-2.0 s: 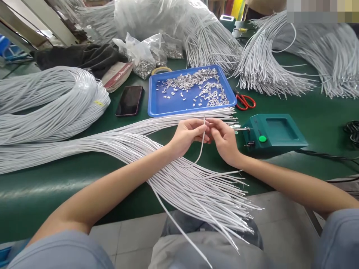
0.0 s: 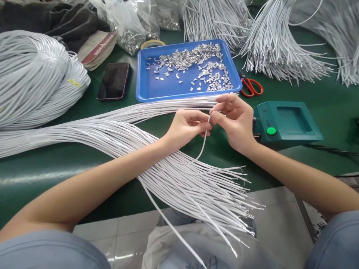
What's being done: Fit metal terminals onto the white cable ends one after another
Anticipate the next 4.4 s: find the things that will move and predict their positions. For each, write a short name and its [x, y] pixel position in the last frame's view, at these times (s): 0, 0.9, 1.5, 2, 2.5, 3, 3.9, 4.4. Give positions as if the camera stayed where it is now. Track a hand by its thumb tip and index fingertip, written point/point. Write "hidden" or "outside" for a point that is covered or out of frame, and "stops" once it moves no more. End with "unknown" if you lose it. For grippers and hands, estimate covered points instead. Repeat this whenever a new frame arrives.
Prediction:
left hand: [221, 130]/[213, 125] [217, 123]/[213, 122] [216, 122]/[212, 120] [222, 128]/[213, 124] [214, 120]/[210, 120] [220, 124]/[215, 125] stops
right hand: [211, 114]/[215, 104] [217, 114]/[213, 102] [216, 111]/[214, 109] [212, 113]/[214, 103] [218, 112]/[215, 104] [211, 114]/[215, 106] [213, 116]/[206, 108] [212, 115]/[208, 116]

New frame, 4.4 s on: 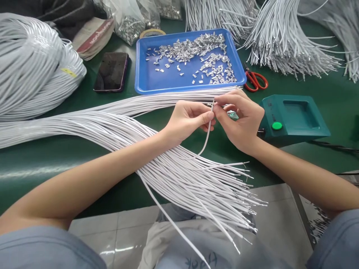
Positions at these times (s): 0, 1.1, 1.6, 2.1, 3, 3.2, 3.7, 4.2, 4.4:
left hand: [224, 114]/[217, 119] [219, 108]/[214, 115] [223, 114]/[212, 119] [221, 113]/[211, 119] [227, 121]/[215, 122] [227, 120]/[216, 122] [224, 115]/[216, 121] stops
right hand: [216, 107]/[212, 108] [223, 99]/[215, 95] [220, 103]/[205, 99] [224, 102]/[208, 102] [212, 106]/[216, 95] [215, 105]/[215, 94] [223, 99]/[216, 93] [212, 108]/[211, 97] [210, 108]/[211, 93]

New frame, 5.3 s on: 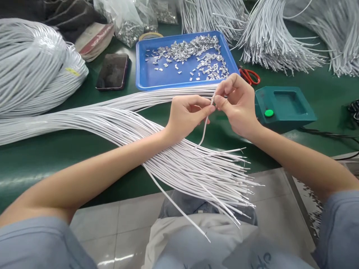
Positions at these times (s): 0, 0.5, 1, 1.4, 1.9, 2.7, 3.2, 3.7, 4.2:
white cable: [205, 129] [204, 127] [205, 127] [204, 127] [206, 125] [205, 126] [195, 130] [204, 125] [203, 127]
left hand: [222, 109]/[215, 110] [221, 108]/[212, 112] [225, 109]/[212, 114] [224, 110]/[212, 114] [222, 105]/[214, 113] [222, 105]/[214, 109] [212, 104]/[210, 109] [234, 91]/[226, 103] [231, 96]/[225, 109]
right hand: [209, 92]/[222, 94] [211, 96]/[212, 82] [214, 97]/[211, 82] [213, 98]/[214, 82] [210, 97]/[214, 79] [211, 94]/[212, 86] [208, 101]/[219, 93] [222, 91]/[221, 62] [219, 91]/[212, 91]

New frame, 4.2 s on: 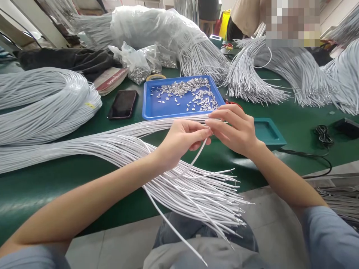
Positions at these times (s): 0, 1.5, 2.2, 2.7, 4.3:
left hand: [217, 132]/[214, 140] [201, 136]/[205, 131] [208, 140]/[207, 134] [208, 141]/[206, 136] [205, 143]/[198, 146]
right hand: [210, 126]/[205, 127] [225, 135]/[226, 133] [224, 137]/[225, 140] [219, 139]/[219, 136] [195, 159]/[189, 166]

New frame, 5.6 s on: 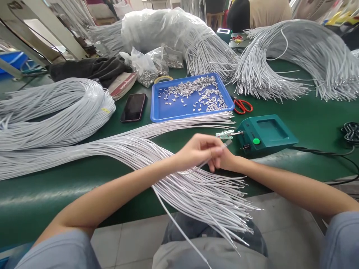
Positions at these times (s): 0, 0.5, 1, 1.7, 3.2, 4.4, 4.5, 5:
white cable: [203, 163] [201, 152] [200, 151] [201, 153] [204, 154] stops
left hand: [230, 154]/[223, 160] [213, 135]/[210, 136] [214, 136]/[208, 136] [218, 139]/[211, 138] [220, 145]/[213, 141] [215, 137]/[212, 139] [215, 137]/[212, 140] [218, 140]/[212, 140]
right hand: [202, 152]/[202, 159] [210, 133]/[207, 122] [209, 133]/[208, 128] [211, 130]/[213, 124] [210, 134]/[216, 130] [214, 127]/[208, 128] [215, 126]/[208, 129] [211, 128]/[213, 122]

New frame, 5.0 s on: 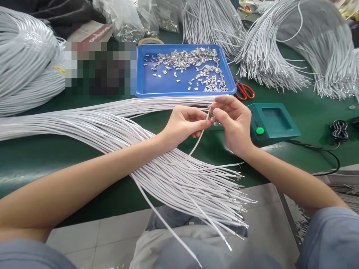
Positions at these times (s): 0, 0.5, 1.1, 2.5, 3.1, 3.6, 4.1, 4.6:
white cable: [199, 140] [198, 140] [199, 139] [197, 135] [199, 136] [200, 136] [198, 136] [181, 147]
left hand: [220, 124]/[210, 125] [219, 124]/[210, 124] [220, 126]/[211, 123] [215, 114]/[211, 119] [218, 120]/[212, 124] [218, 120]/[212, 124] [219, 118]/[210, 121] [209, 117]/[207, 124]
right hand: [212, 109]/[214, 102] [211, 111]/[221, 114] [208, 115]/[221, 108] [221, 112]/[214, 97] [211, 111]/[210, 93] [215, 111]/[209, 95] [210, 112]/[211, 99] [211, 114]/[222, 106]

